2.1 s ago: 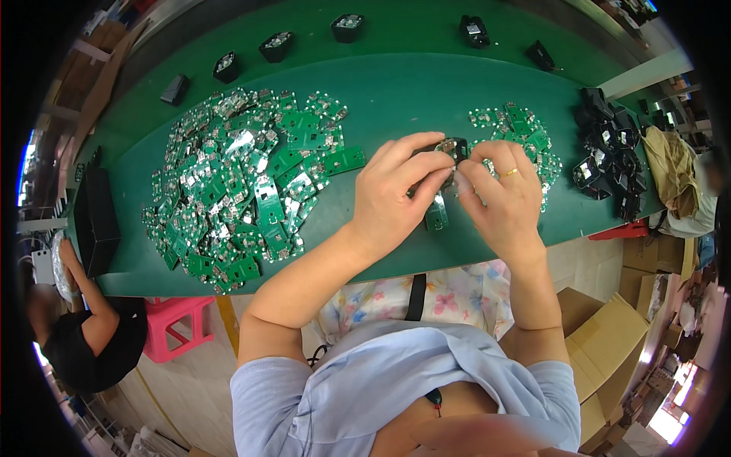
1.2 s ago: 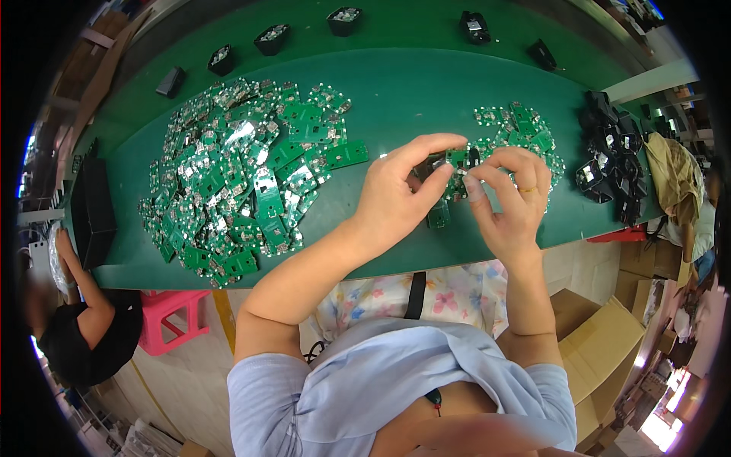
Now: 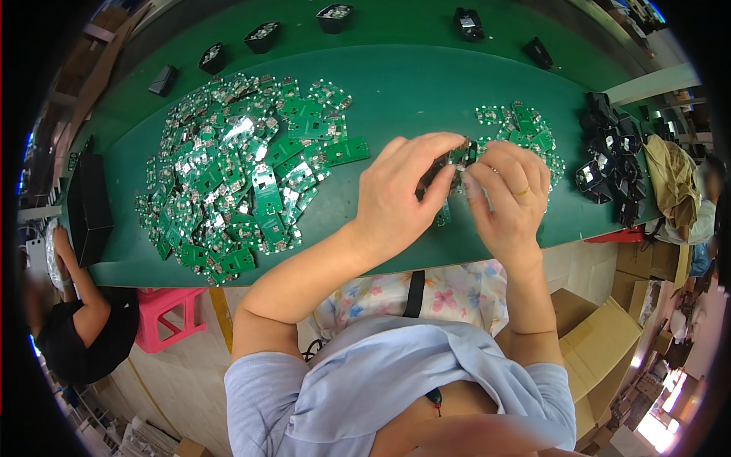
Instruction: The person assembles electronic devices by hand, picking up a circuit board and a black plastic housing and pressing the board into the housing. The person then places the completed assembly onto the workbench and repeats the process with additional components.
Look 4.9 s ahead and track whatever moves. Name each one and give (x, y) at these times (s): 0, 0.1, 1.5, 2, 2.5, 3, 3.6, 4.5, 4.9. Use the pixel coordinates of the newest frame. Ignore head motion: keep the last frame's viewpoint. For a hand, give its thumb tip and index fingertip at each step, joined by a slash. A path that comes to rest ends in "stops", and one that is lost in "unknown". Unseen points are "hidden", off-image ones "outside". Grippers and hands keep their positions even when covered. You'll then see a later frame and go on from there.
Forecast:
black plastic housing: (448, 163) (450, 162) (457, 154) (443, 161) (453, 161) (459, 161) (463, 160) (459, 132) (449, 81)
green circuit board: (460, 163) (462, 162) (460, 153) (482, 168) (450, 188) (472, 163) (461, 157) (457, 129) (444, 81)
left hand: (446, 167)/(458, 139) (447, 169)/(460, 142) (455, 170)/(455, 139) (440, 169)/(449, 135) (453, 174)/(450, 151) (459, 164)/(453, 143) (457, 168)/(447, 142) (454, 148)/(441, 117) (440, 80)/(428, 69)
right hand: (475, 176)/(478, 168) (475, 176)/(478, 167) (471, 156)/(479, 137) (511, 175)/(524, 149) (472, 193)/(475, 175) (479, 172)/(485, 160) (472, 164)/(475, 160) (471, 149)/(471, 133) (447, 96)/(454, 64)

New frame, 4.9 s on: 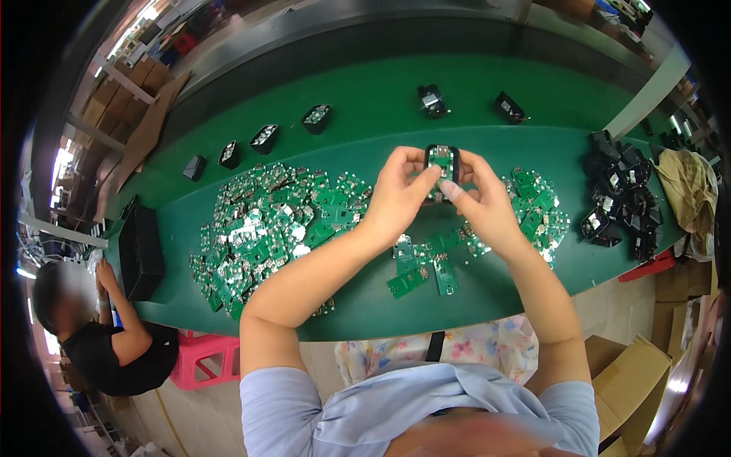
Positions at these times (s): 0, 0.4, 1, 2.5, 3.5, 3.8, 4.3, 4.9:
black plastic housing: (442, 170) (402, 99) (359, 108) stops
green circuit board: (441, 168) (402, 98) (362, 102) (362, 102) (362, 102) (362, 102) (362, 102) hidden
black plastic housing: (432, 101) (432, 99) (431, 133) (454, 241) (462, 240) (457, 247) (458, 240) (455, 251)
green circuit board: hidden hidden hidden (478, 228) (472, 235) (475, 241) (465, 238) (477, 256)
left hand: (438, 168)/(429, 158) (397, 92)/(391, 96) (435, 130)/(429, 125) (456, 226)/(451, 219) (467, 233)/(461, 224) (471, 242)/(469, 231) (465, 238)/(464, 214) (477, 242)/(477, 235)
right hand: (444, 182)/(449, 150) (429, 98)/(454, 95) (448, 131)/(446, 129) (507, 246)/(500, 249) (495, 242)/(498, 234) (485, 231)/(489, 221) (485, 239)/(490, 235) (490, 249)/(492, 243)

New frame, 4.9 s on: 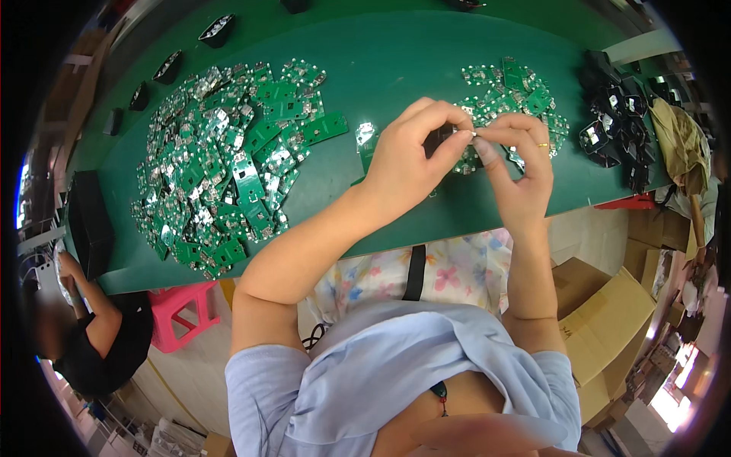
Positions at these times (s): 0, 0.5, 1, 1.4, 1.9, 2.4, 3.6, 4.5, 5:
black plastic housing: (443, 139) (448, 137) (451, 137) (451, 137) (453, 133) (459, 135) (457, 127) (471, 124) (449, 37)
green circuit board: (466, 151) (465, 148) (463, 136) (464, 135) (463, 128) (466, 132) (475, 143) (472, 122) (444, 25)
left hand: (466, 133)/(467, 125) (469, 146)/(471, 130) (463, 145)/(457, 118) (464, 144)/(459, 118) (461, 135)/(458, 113) (466, 139)/(462, 111) (451, 132)/(456, 103) (472, 129)/(459, 110) (439, 34)/(429, 21)
right hand: (481, 144)/(485, 136) (484, 146)/(491, 139) (482, 154)/(489, 148) (484, 151)/(488, 148) (482, 142)/(492, 118) (494, 134)/(483, 117) (498, 151)/(511, 130) (484, 134)/(489, 126) (447, 51)/(450, 26)

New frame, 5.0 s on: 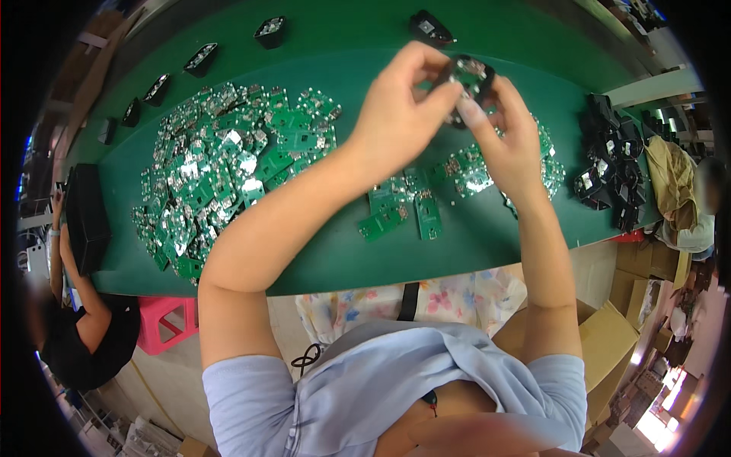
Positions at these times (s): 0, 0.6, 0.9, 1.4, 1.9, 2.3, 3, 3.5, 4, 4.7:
black plastic housing: (466, 88) (385, 31) (349, 13) (349, 13) (349, 13) (346, 16) (350, 10) (351, 29) (349, 34) (343, 27)
green circuit board: (467, 83) (380, 22) (350, 7) (350, 7) (350, 7) (347, 12) (352, 8) (352, 27) (350, 32) (345, 25)
black plastic housing: (431, 29) (428, 42) (425, 35) (452, 67) (456, 111) (463, 128) (489, 127) (487, 148) stops
left hand: (457, 84)/(449, 69) (410, 6)/outside (417, 30)/(403, 14) (446, 57)/(432, 43) (409, 44)/(402, 35) (342, 33)/(344, 19) outside (341, 27)/(330, 19) (344, 33)/(339, 25) (348, 23)/(331, 20)
right hand: (462, 100)/(468, 74) (441, 26)/(440, 32) (430, 32)/(437, 31) (469, 64)/(469, 46) (472, 110)/(471, 100) (477, 130)/(476, 121) (501, 134)/(498, 122) (498, 153)/(496, 143) unknown

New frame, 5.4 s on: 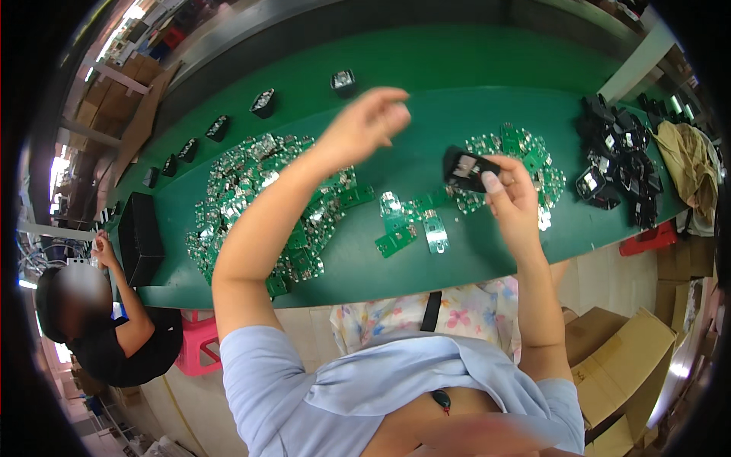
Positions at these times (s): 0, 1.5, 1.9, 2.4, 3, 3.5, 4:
black plastic housing: (471, 170) (426, 197) (415, 192) (413, 194) (410, 197) (411, 199) (428, 199)
green circuit board: (435, 233) (453, 223) (459, 186) (445, 185) (439, 188) (434, 190) (439, 194)
left hand: (403, 111)/(400, 95) (423, 190)/(434, 187) (415, 181)/(417, 180) (416, 185)/(416, 185) (416, 186)/(412, 186) (416, 186)/(413, 186) (421, 189)/(424, 180)
right hand: (489, 171)/(489, 157) (467, 207)/(461, 199) (459, 192)/(458, 175) (466, 198)/(473, 182) unknown

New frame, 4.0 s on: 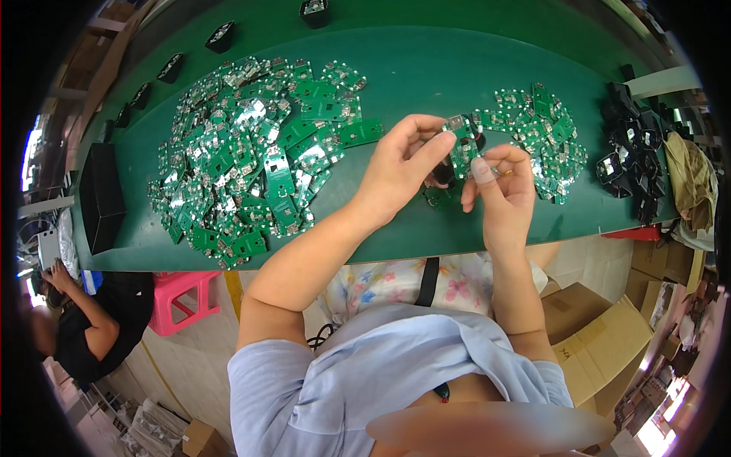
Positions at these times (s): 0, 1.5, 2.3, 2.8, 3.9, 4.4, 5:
black plastic housing: (452, 151) (449, 151) (442, 154) (446, 152) (444, 153) (455, 152) (469, 153)
green circuit board: (461, 146) (461, 156) (460, 155) (460, 153) (481, 154) (450, 184) (470, 151)
left hand: (448, 137)/(448, 127) (454, 158)/(457, 122) (448, 158)/(452, 121) (448, 156)/(453, 120) (446, 166)/(454, 123) (462, 164)/(457, 144) (468, 160)/(450, 138)
right hand: (481, 161)/(491, 153) (482, 160)/(488, 153) (482, 165)/(480, 153) (481, 166)/(481, 144) (499, 162)/(512, 137) (466, 194)/(463, 181) (477, 164)/(483, 154)

